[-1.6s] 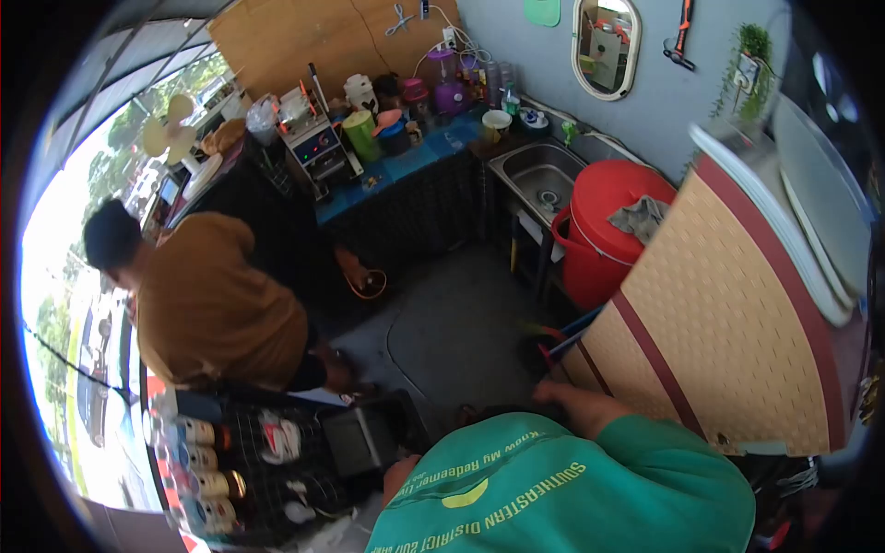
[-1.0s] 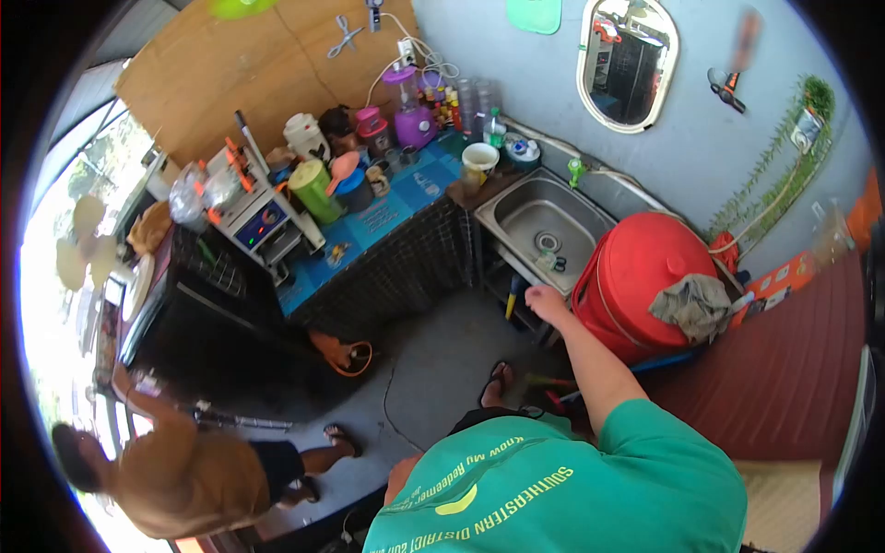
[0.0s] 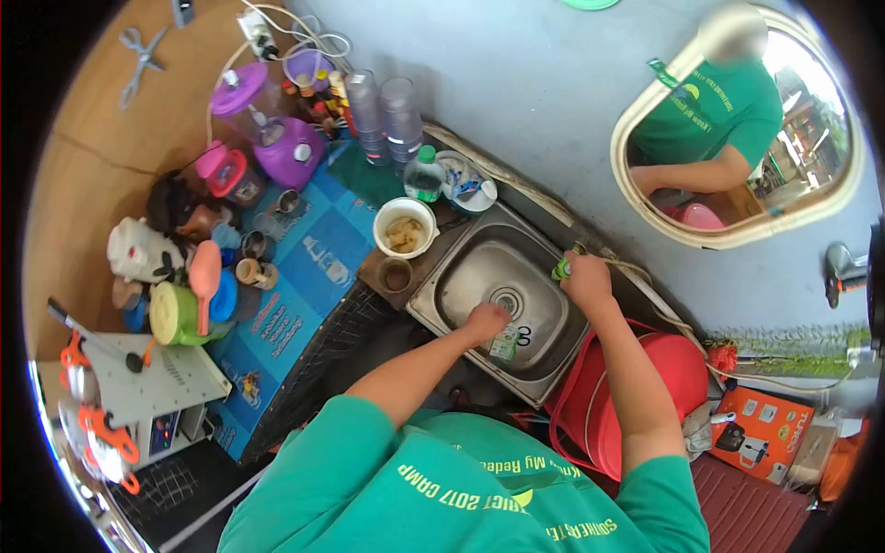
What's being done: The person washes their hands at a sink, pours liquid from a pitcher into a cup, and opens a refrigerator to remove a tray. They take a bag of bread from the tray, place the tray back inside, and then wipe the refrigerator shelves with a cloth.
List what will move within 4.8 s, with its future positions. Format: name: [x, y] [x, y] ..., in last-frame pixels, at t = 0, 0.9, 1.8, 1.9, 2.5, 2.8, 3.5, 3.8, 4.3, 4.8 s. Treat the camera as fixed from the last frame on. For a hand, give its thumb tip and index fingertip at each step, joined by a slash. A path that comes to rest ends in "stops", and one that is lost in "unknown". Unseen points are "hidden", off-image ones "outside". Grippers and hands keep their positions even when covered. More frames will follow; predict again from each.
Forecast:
peach plastic strainer: [124, 292] [124, 292] [124, 292] [124, 292] [124, 292] [124, 292] [131, 285] [127, 286] [159, 322] [278, 298]
green tap handle: [564, 270] [569, 293] [571, 271] stops
left hand: [511, 314]/[507, 318] [552, 296]/[551, 296] [574, 281]/[583, 261] [561, 288]/[550, 265] [547, 367]/[543, 342] [369, 360]/[366, 369] [148, 279]/[152, 282] [135, 276]/[142, 279] [171, 348]/[174, 345] [269, 357]/[276, 356]
right hand: [567, 274]/[569, 259] [556, 297]/[542, 292] [566, 278]/[548, 265] [559, 290]/[539, 280] [545, 315]/[529, 317] [542, 326]/[535, 326] [495, 355]/[505, 355] [481, 350]/[489, 349] [318, 322]/[319, 314] [253, 353]/[256, 367]

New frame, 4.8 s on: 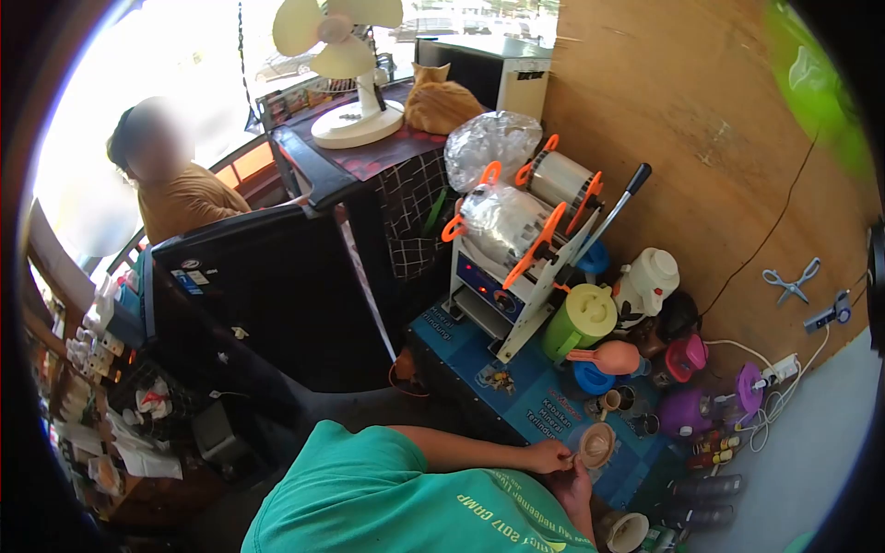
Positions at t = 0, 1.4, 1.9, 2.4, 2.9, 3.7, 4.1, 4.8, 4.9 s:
peach plastic strainer: [596, 445] [611, 462] stops
clear plastic pitcher: hidden hidden hidden hidden [591, 276] [591, 276] [580, 272] stops
left hand: [570, 462]/[563, 460] [392, 453]/[378, 451] [414, 425]/[402, 420] [410, 434]/[403, 424] [584, 342]/[571, 334] [591, 334]/[579, 323] [611, 274]/[606, 276] [599, 268]/[596, 270] [606, 267]/[603, 269]
right hand: [579, 451]/[564, 448] [592, 470]/[583, 469] [572, 505]/[563, 504] [568, 521]/[562, 518] [564, 506]/[563, 503] [549, 517]/[548, 514] [550, 525]/[547, 525] [531, 537]/[532, 536] [532, 535]/[531, 534]

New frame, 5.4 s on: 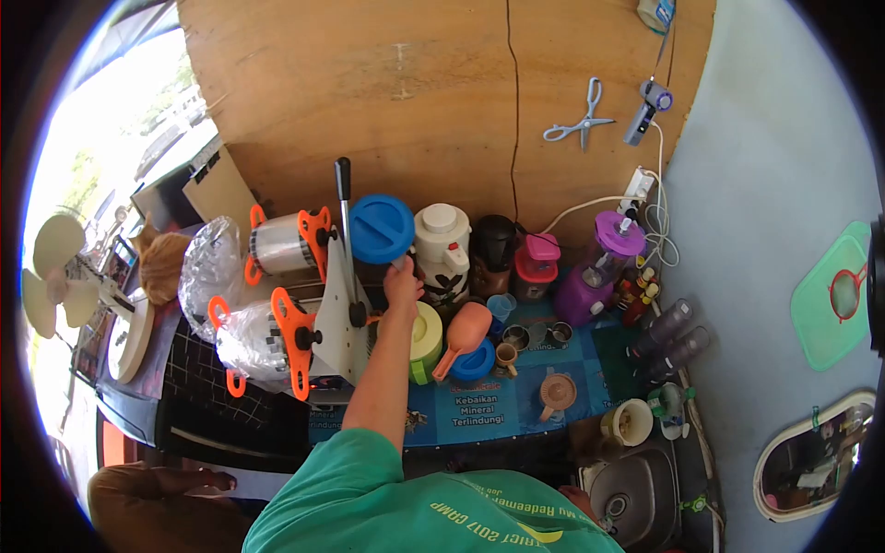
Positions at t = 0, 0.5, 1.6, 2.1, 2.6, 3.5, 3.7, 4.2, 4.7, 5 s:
clear plastic pitcher: [380, 259] [380, 245] [708, 509] [690, 515] [658, 509] [690, 548] [690, 546] [694, 537] [682, 535] [679, 532]
blue pitcher lid: [380, 228] [422, 250] [748, 520] outside outside [547, 457] [538, 458] [511, 463] [476, 394] [430, 334]
left hand: [410, 255]/[411, 258] [441, 303]/[438, 295] outside/[738, 548] outside outside [556, 431]/[564, 440] [545, 436]/[552, 446] [517, 444]/[524, 456] [475, 385]/[458, 393] [435, 324]/[415, 328]
right hand: [561, 487]/[559, 486] [548, 442]/[549, 432] [667, 478]/[691, 462] [682, 499]/[698, 489] [689, 503]/[695, 498] [715, 523]/[703, 540] [702, 508]/[697, 528] [694, 496]/[698, 510] [687, 492]/[695, 507] [686, 494]/[696, 508]

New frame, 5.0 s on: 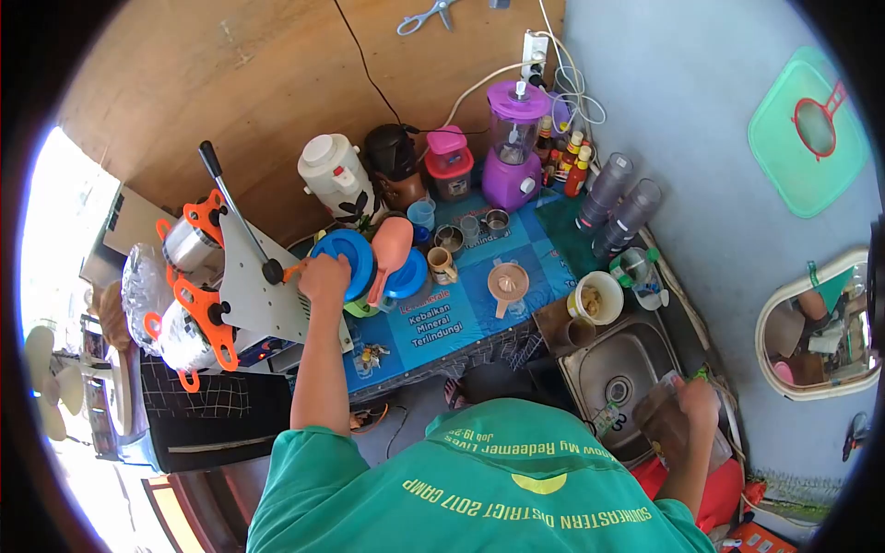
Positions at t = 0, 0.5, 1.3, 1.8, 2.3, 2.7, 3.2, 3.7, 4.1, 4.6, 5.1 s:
clear plastic pitcher: [678, 422] [672, 431] [665, 434] [648, 412] [614, 448] [573, 505] [526, 297] [549, 239] hidden hidden hidden
blue pitcher lid: [342, 264] [334, 257] [396, 273] [447, 327] [455, 341] [455, 341] [455, 341] [455, 341] hidden hidden hidden
left hand: [341, 253]/[326, 264] [333, 246]/[312, 252] [393, 269]/[376, 270] [453, 326]/[441, 318] [570, 424]/[556, 417] [557, 486]/[545, 480] [476, 284]/[470, 295] [553, 239]/[555, 244] [575, 488]/[579, 481] [523, 528]/[528, 520] outside
right hand: [677, 375]/[694, 389] [677, 382]/[691, 402] [674, 391]/[687, 412] [674, 418]/[661, 440] [599, 481]/[593, 477] outside/[550, 549] outside outside outside outside outside

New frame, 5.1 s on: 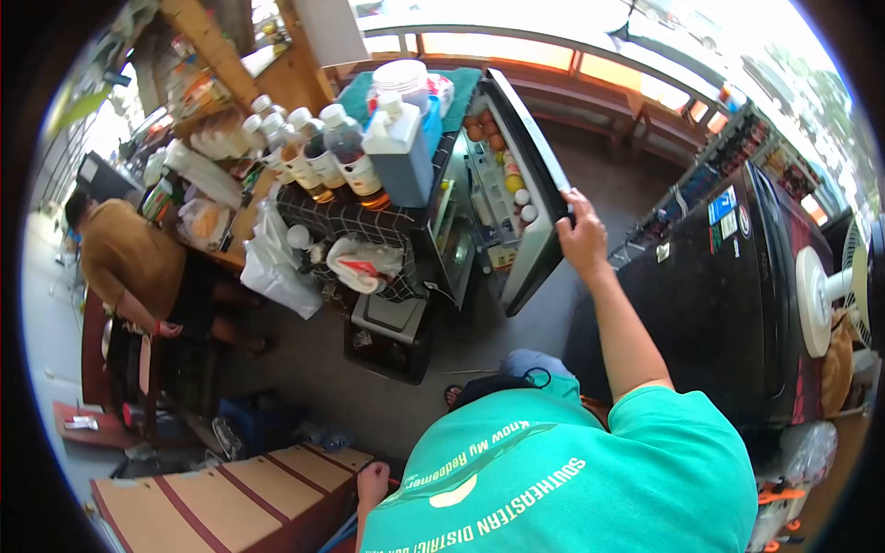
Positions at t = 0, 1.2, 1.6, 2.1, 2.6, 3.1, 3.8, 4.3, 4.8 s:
small refrigerator door: [523, 187] [560, 120] [551, 121] [545, 120] [546, 102] stops
clear plastic tray: hidden [419, 177] [419, 177] [425, 189] [425, 205] [443, 185] [444, 194] [442, 195] [447, 204]
left hand: [387, 464]/[384, 463] [451, 145]/[450, 147] [444, 126]/[444, 138] [438, 186]/[442, 197] [416, 228]/[421, 227] [411, 241]/[410, 222] [415, 235]/[410, 229] [420, 232]/[418, 237] [419, 250]/[415, 253]
right hand: [567, 215]/[568, 187] [614, 80]/[623, 88] [607, 72]/[614, 79] [595, 59]/[600, 66] [570, 56]/[569, 54] [448, 157]/[445, 172] [440, 166]/[437, 173] [446, 166]/[444, 175] [448, 172]/[447, 177]

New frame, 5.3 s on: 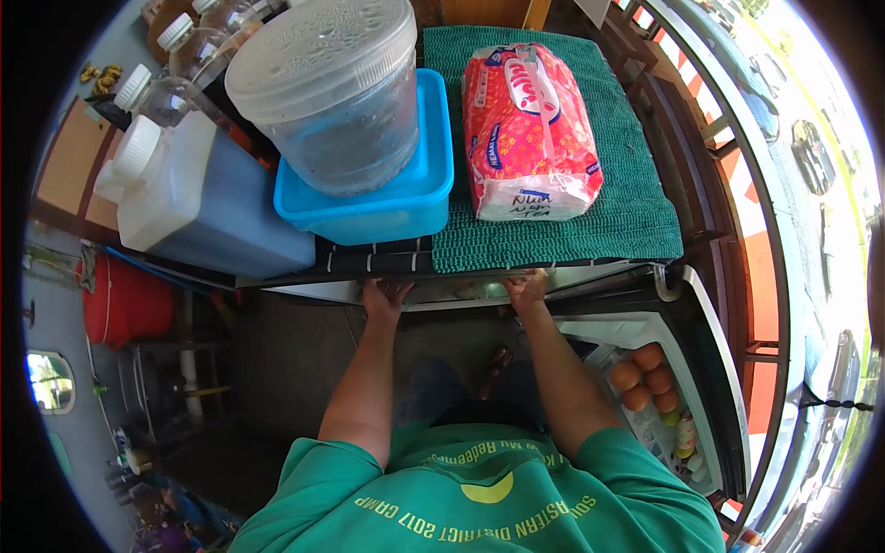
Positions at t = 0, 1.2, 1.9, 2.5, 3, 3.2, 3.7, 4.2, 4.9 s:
clear plastic tray: [454, 285] [462, 294] [459, 297] [459, 297] [456, 304] [455, 308] [455, 313] [445, 307] [457, 304]
left hand: [375, 268]/[382, 264] [381, 297]/[388, 290] [383, 314]/[382, 309] [383, 319]/[382, 313] [379, 324]/[382, 314] [379, 326]/[382, 317] [376, 327]/[380, 319] [376, 333]/[362, 316] [378, 331]/[376, 323]
right hand: [527, 265]/[524, 263] [526, 288]/[522, 281] [526, 304]/[521, 292] [526, 308]/[528, 304] [526, 315]/[525, 308] [526, 315]/[525, 308] [509, 327]/[517, 327] [523, 324]/[516, 309] [528, 324]/[523, 313]

